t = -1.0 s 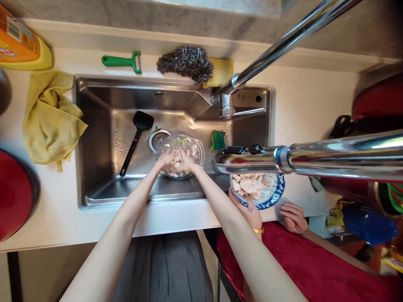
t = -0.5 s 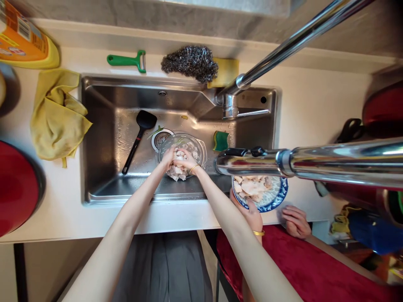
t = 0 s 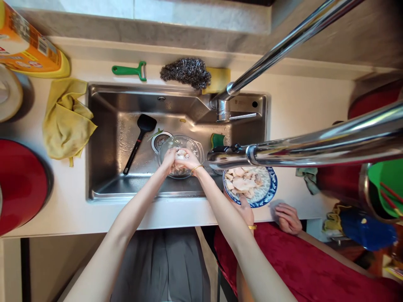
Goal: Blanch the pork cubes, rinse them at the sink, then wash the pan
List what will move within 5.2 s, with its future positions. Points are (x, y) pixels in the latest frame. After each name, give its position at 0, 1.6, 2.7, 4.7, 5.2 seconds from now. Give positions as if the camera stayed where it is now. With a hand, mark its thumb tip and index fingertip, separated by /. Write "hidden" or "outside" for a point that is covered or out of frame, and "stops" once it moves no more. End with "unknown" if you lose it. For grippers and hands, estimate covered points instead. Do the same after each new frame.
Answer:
handful of pale pork cubes: (181, 156) (262, 185) hidden hidden hidden
left hand: (176, 148)/(179, 149) (266, 174)/(258, 162) (182, 152)/(182, 144) (181, 161)/(181, 164) (180, 158)/(180, 165)
right hand: (175, 161)/(178, 150) (251, 190)/(259, 166) (182, 150)/(180, 142) (269, 184)/(266, 174) (192, 170)/(195, 163)

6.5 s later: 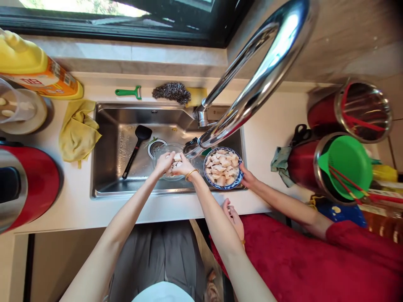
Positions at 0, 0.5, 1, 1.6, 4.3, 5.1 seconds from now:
handful of pale pork cubes: (177, 159) (178, 161) (228, 169) (226, 172) hidden hidden
left hand: (174, 152)/(175, 158) (174, 154)/(176, 160) (227, 158)/(225, 159) (222, 166)/(224, 160) (166, 162)/(168, 159) (166, 163)/(167, 165)
right hand: (173, 171)/(173, 158) (170, 166)/(172, 159) (241, 215)/(239, 198) (241, 213)/(238, 199) (187, 139)/(187, 140) (174, 153)/(171, 150)

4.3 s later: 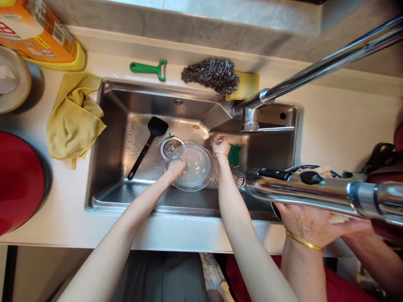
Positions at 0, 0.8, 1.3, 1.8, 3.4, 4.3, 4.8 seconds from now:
small pork scraps: hidden hidden (194, 172) (195, 177) (242, 202) (241, 200) hidden
left hand: (181, 168)/(183, 164) (180, 169)/(181, 171) (182, 179)/(179, 179) (191, 173)/(188, 170) (196, 195)/(199, 191) (196, 198)/(199, 195) (200, 200)/(203, 197)
right hand: (213, 143)/(212, 144) (192, 158)/(188, 154) (193, 160)/(192, 162) outside (236, 193)/(228, 195) (362, 201)/(308, 171) (374, 219)/(353, 202)

